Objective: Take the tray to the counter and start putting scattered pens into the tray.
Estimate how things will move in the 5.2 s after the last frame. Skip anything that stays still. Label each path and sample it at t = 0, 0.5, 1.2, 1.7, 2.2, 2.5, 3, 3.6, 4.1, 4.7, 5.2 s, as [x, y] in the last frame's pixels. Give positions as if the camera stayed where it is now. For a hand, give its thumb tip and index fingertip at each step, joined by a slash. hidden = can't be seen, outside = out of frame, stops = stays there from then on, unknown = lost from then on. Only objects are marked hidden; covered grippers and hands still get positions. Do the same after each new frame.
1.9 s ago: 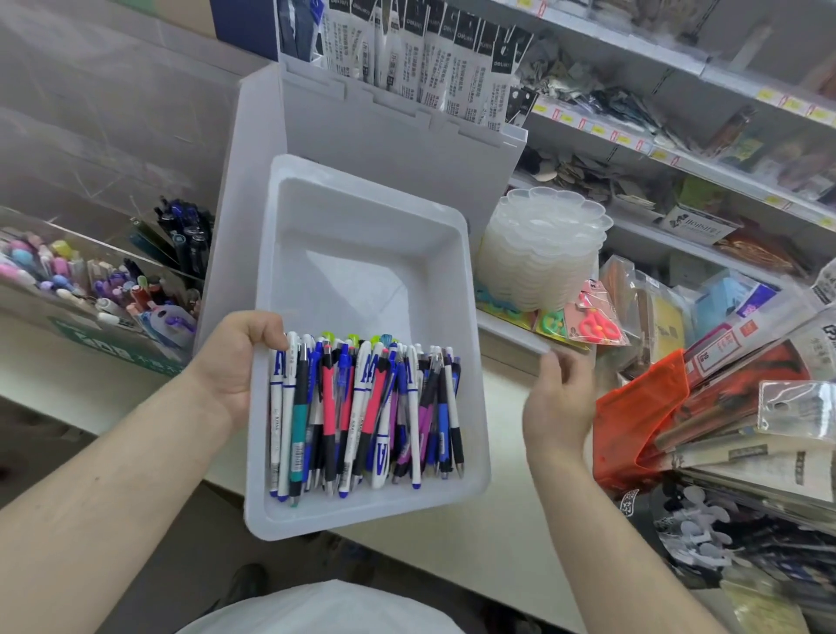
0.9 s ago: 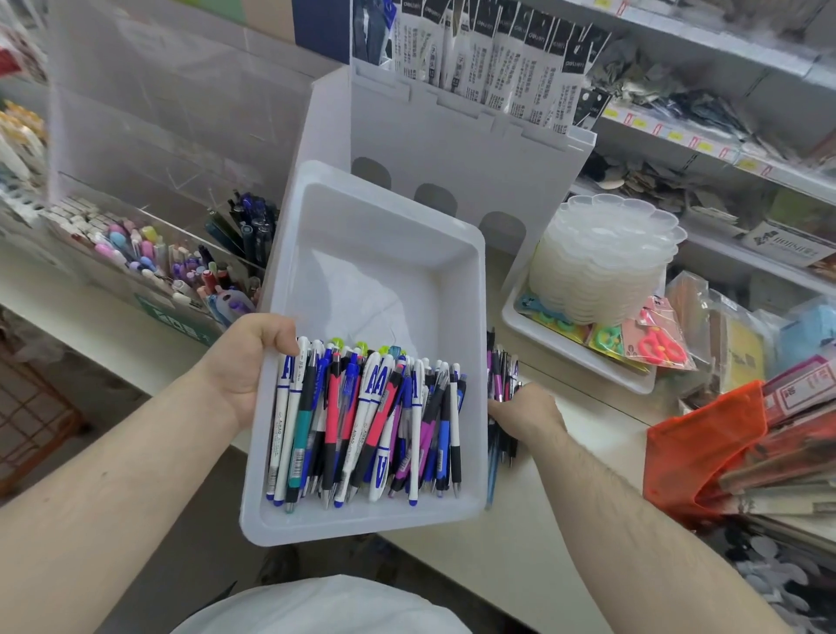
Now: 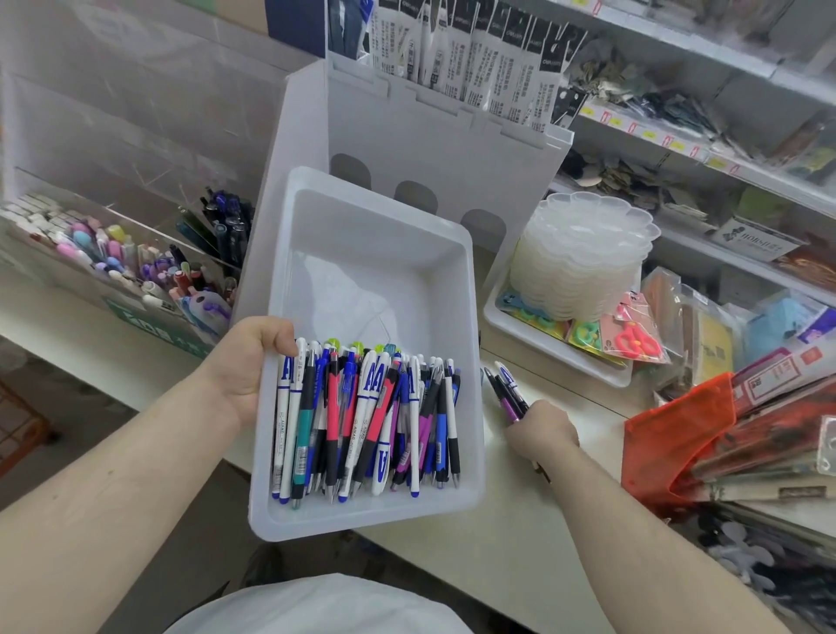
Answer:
white plastic tray: [372, 353] [404, 356] [414, 352] [419, 353] [423, 348] [421, 351] [436, 362] [429, 366] [434, 370] [543, 436] [559, 474]
bunch of white, blue and black pens: [519, 413] [632, 364] [495, 396] [494, 394] [496, 379] [494, 392] [496, 430] [493, 440] [600, 534] stops
left hand: [295, 360]/[308, 347] [324, 363]/[330, 354] [335, 363]/[352, 349] [340, 366]/[351, 352] [345, 353]/[349, 333] [339, 355]/[350, 335] [347, 369]/[358, 342] [342, 373]/[356, 354] [337, 372]/[363, 361] [465, 412]/[474, 405] [491, 443]/[491, 444]
right hand: [522, 435]/[526, 431] [588, 356]/[586, 350] [463, 417]/[488, 374] [460, 373]/[518, 354] [471, 354]/[517, 342] [463, 389]/[537, 346] [465, 340]/[485, 322] [450, 362]/[465, 331] [536, 397]/[518, 411] [656, 473]/[619, 485] [680, 514]/[640, 538]

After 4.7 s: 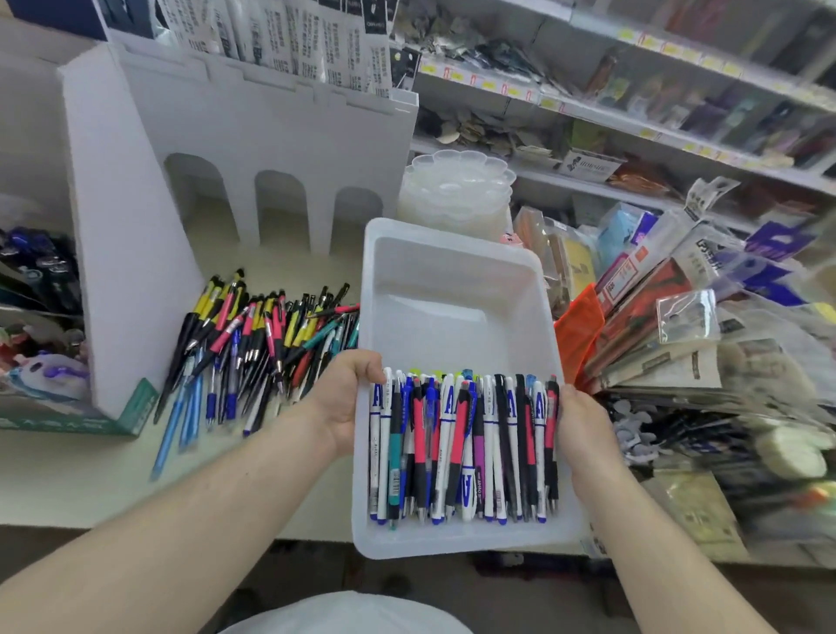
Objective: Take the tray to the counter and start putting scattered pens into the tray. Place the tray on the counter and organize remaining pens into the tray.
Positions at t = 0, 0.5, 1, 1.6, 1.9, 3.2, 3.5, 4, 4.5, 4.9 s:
white plastic tray: [465, 386] [488, 412] [481, 404] [475, 409] stops
bunch of purple, teal and black pens: hidden [363, 355] [363, 355] [363, 355] [363, 355] [356, 360] [350, 353] [348, 340] [369, 341] [393, 298]
left hand: [388, 391]/[395, 380] [422, 408]/[422, 409] [422, 402]/[417, 398] [418, 391]/[414, 370] [413, 388]/[407, 368] [272, 381]/[283, 363] [299, 415]/[301, 391] [289, 402]/[279, 382] [293, 419]/[282, 377] [314, 327]/[367, 343]
right hand: [559, 384]/[535, 405] [584, 410]/[561, 441] [553, 402]/[568, 414] [539, 390]/[560, 405] [476, 358]/[483, 353] [323, 325]/[376, 349] [320, 333]/[339, 344] [322, 332]/[334, 328] [351, 323]/[360, 325] [354, 296]/[371, 281]

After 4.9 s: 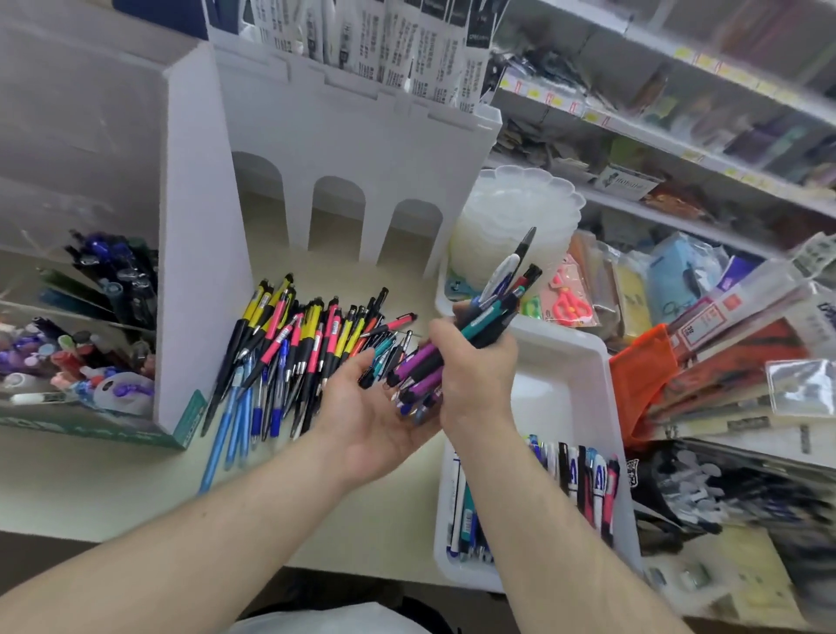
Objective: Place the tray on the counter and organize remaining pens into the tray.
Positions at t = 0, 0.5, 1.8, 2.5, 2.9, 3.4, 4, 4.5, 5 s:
bunch of purple, teal and black pens: [468, 329] [465, 366] [481, 492] [483, 508] [484, 512] [486, 509] [461, 509] stops
left hand: [381, 353]/[434, 372] [435, 373]/[458, 354] [479, 390]/[490, 385] [518, 453]/[513, 421] [516, 458]/[510, 431] [508, 439]/[511, 416] [332, 376]/[342, 350] [329, 441]/[328, 415] [347, 445]/[339, 442]
right hand: [431, 326]/[452, 312] [413, 365]/[431, 347] [453, 455]/[492, 443] [475, 520]/[495, 503] [486, 524]/[497, 520] [513, 501]/[503, 526] [386, 390]/[392, 382] [367, 367]/[387, 386] [342, 396]/[383, 396]

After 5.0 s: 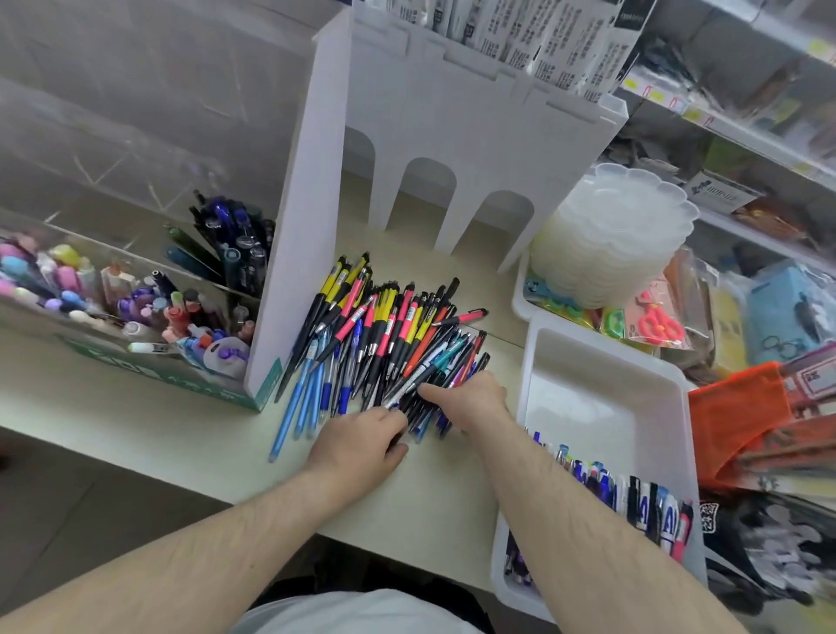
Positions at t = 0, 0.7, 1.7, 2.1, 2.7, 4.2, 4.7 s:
bunch of black, white and blue pens: [447, 387] [448, 405] [461, 407] [519, 375] [592, 365] [742, 518] [625, 543]
left hand: [411, 434]/[402, 429] [401, 438]/[401, 431] [397, 426]/[406, 410] [398, 400]/[408, 408] [509, 365]/[552, 389] [606, 436]/[616, 446] [640, 471]/[647, 443]
right hand: [409, 384]/[446, 390] [440, 402]/[454, 399] [446, 401]/[453, 413] [490, 365]/[500, 374] [516, 347]/[535, 356] [694, 478]/[694, 486] [603, 520]/[639, 507]

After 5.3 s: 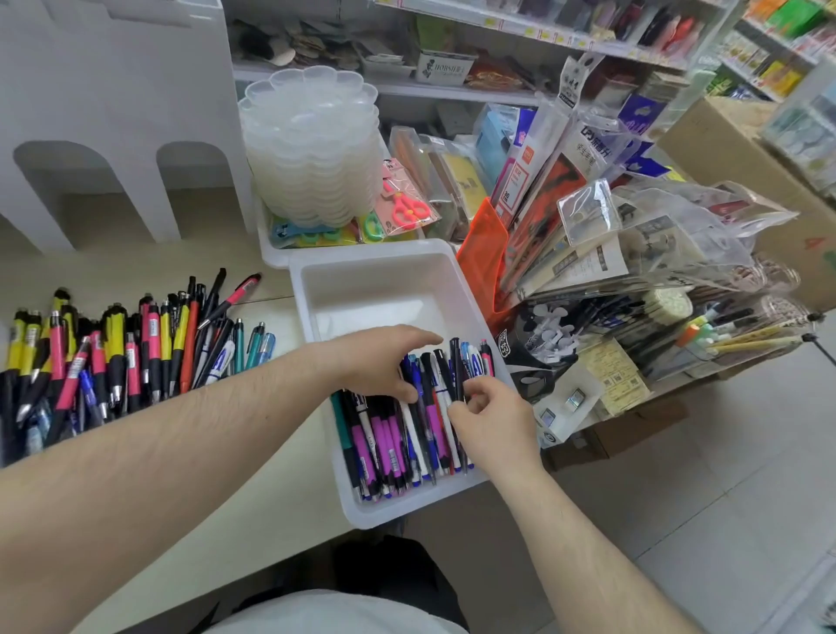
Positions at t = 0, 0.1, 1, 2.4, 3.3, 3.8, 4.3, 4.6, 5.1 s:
bunch of black, white and blue pens: [435, 410] [433, 411] [434, 407] [416, 397] stops
bunch of teal, orange and black pens: [238, 353] [238, 353] [238, 353] [238, 353] [244, 382] [255, 368] [241, 372] [222, 374] [196, 319]
left hand: [420, 389]/[440, 328] [427, 379]/[435, 321] [425, 412]/[431, 330] [253, 400]/[250, 362] [208, 488]/[186, 416] [214, 450]/[199, 415] [164, 431]/[211, 449] [143, 445]/[211, 451] [129, 420]/[193, 416]
right hand: [458, 400]/[458, 387] [445, 400]/[448, 382] [445, 423]/[443, 389] [242, 412]/[231, 398] [212, 407]/[257, 362] [239, 378]/[270, 351] [210, 375]/[224, 371] [191, 372]/[203, 368] [167, 320]/[191, 300]

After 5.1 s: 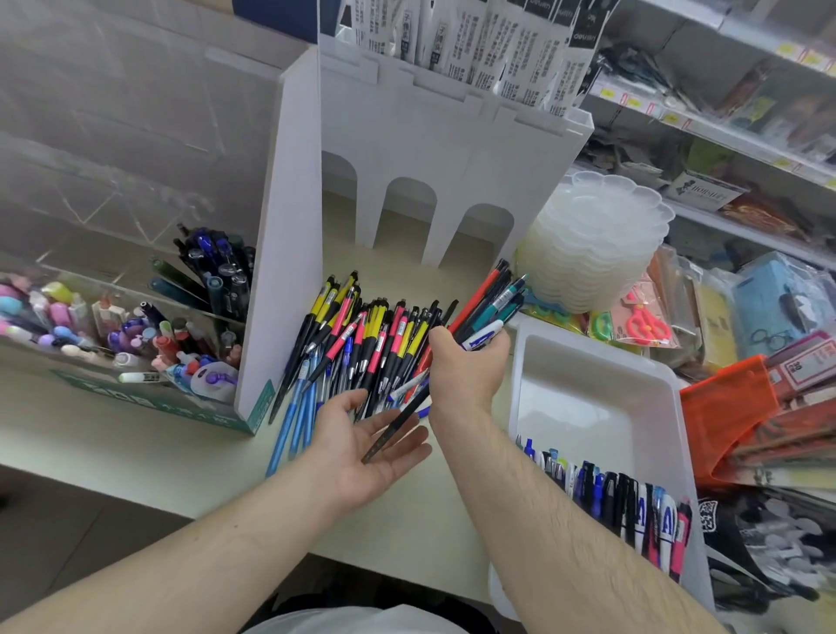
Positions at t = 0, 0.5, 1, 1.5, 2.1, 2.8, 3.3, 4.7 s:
bunch of teal, orange and black pens: [460, 346] [500, 330] [510, 347] [564, 400] [737, 528] [670, 558] [656, 561] [662, 553]
left hand: [373, 394]/[407, 414] [447, 360]/[472, 362] [492, 356]/[509, 358] [559, 389]/[585, 393] [621, 442]/[631, 453] [667, 520]/[680, 469] [710, 501]/[692, 466] [676, 512]/[673, 477]
right hand: [438, 336]/[460, 330] [455, 336]/[480, 322] [472, 350]/[489, 338] [522, 374]/[545, 375] [709, 497]/[702, 512] [673, 598]/[692, 572] [685, 579]/[681, 550] [659, 591]/[660, 588]

